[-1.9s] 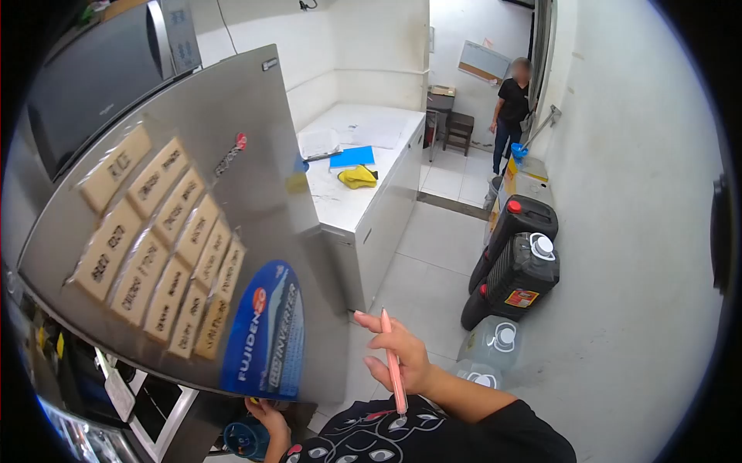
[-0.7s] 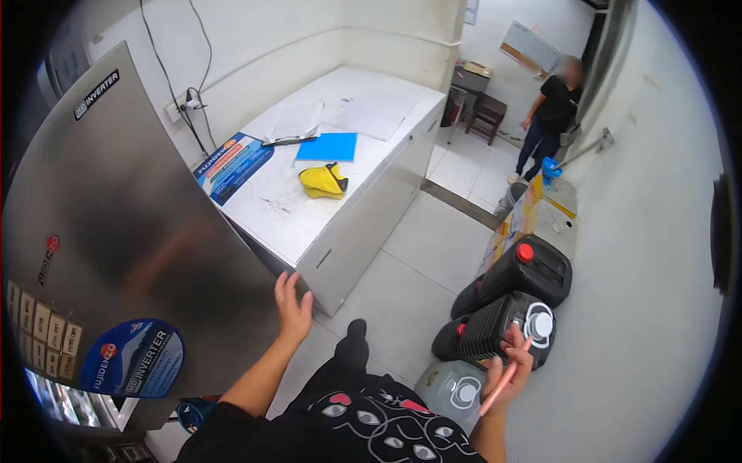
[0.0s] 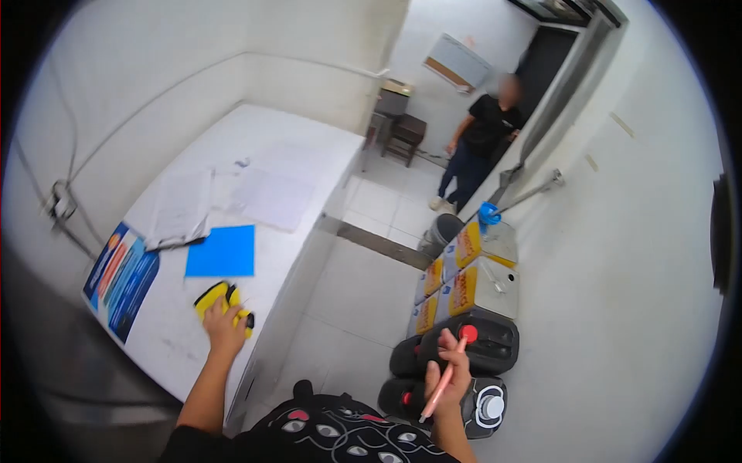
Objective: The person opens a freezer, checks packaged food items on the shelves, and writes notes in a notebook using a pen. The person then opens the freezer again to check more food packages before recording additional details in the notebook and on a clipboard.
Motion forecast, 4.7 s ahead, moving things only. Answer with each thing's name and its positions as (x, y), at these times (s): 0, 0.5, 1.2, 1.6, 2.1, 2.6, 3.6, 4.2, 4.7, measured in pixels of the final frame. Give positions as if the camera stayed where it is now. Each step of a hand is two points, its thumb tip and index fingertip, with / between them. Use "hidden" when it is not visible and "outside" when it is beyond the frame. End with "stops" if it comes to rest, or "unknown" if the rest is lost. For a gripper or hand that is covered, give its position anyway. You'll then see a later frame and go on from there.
pink pen: (444, 379) (426, 258) (290, 214) (290, 216) (320, 150) (317, 137) (291, 158) stops
yellow and black glove: (223, 304) (231, 321) (227, 320) (224, 316) (227, 311) (243, 292) stops
open ledger notebook: (267, 197) (267, 197) (267, 192) (266, 195) (277, 181) (278, 176) (277, 196) stops
left hand: (247, 322)/(241, 309) (233, 305)/(227, 313) (233, 307)/(227, 314) (233, 307)/(227, 311) (228, 302)/(225, 308) (239, 281)/(239, 291) stops
right hand: (432, 362)/(442, 354) (412, 246)/(410, 237) (286, 220)/(279, 203) (283, 215)/(278, 205) (307, 147)/(307, 151) (306, 134)/(305, 131) (287, 161)/(283, 155) stops

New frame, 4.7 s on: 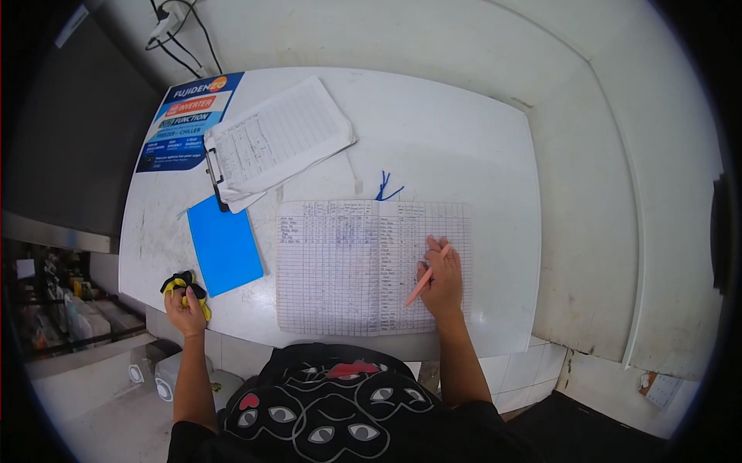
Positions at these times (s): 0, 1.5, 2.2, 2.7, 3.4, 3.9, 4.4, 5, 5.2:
pink pen: (427, 274) (253, 210) (180, 229) (154, 350) (147, 372) (89, 340) (84, 340) (94, 359) (103, 365)
black clipboard with papers: (278, 142) (274, 142) (293, 111) (300, 74) (310, 46) (308, 77) (308, 67) (317, 76) (322, 77)
left hand: (188, 288)/(185, 292) (213, 161)/(212, 160) (158, 210)/(142, 172) (112, 246)/(90, 192) (92, 261)/(73, 188) (109, 268)/(83, 203) (100, 273)/(73, 211) (96, 280)/(68, 221) (97, 279)/(70, 221)
right hand: (424, 267)/(430, 259) (247, 211)/(236, 191) (149, 196)/(154, 203) (134, 325)/(118, 304) (128, 340)/(100, 315) (81, 292)/(42, 286) (76, 294)/(37, 287) (76, 320)/(47, 294) (81, 320)/(50, 293)

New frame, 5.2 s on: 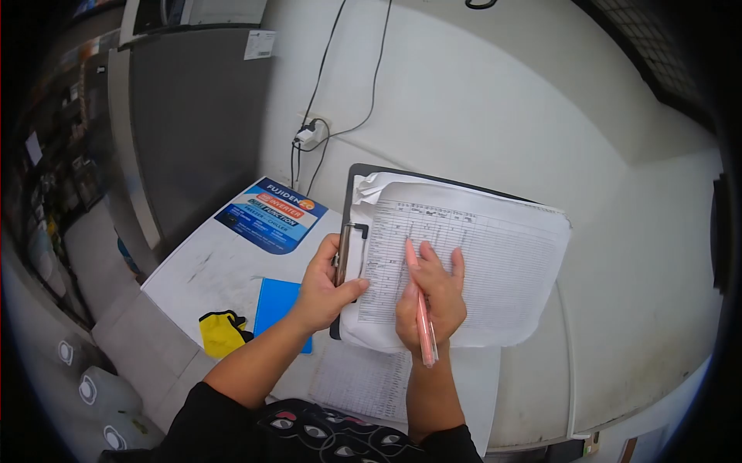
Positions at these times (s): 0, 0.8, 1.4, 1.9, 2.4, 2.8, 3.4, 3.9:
pink pen: (420, 303) (469, 305) (501, 372) (491, 398) (477, 382) (458, 365) (449, 356) (448, 359)
black clipboard with papers: (450, 260) (442, 268) (349, 256) (311, 281) stops
left hand: (366, 280)/(357, 244) (371, 283)/(359, 247) (310, 270)/(298, 251) (279, 284)/(271, 274) (246, 330)/(238, 313) (244, 339)/(237, 325) stops
right hand: (413, 286)/(411, 269) (463, 284)/(467, 272) (501, 353)/(505, 353) (489, 381)/(482, 389) (474, 369)/(465, 380) (444, 354)/(448, 359) (437, 345)/(439, 355) (438, 349)/(439, 357)

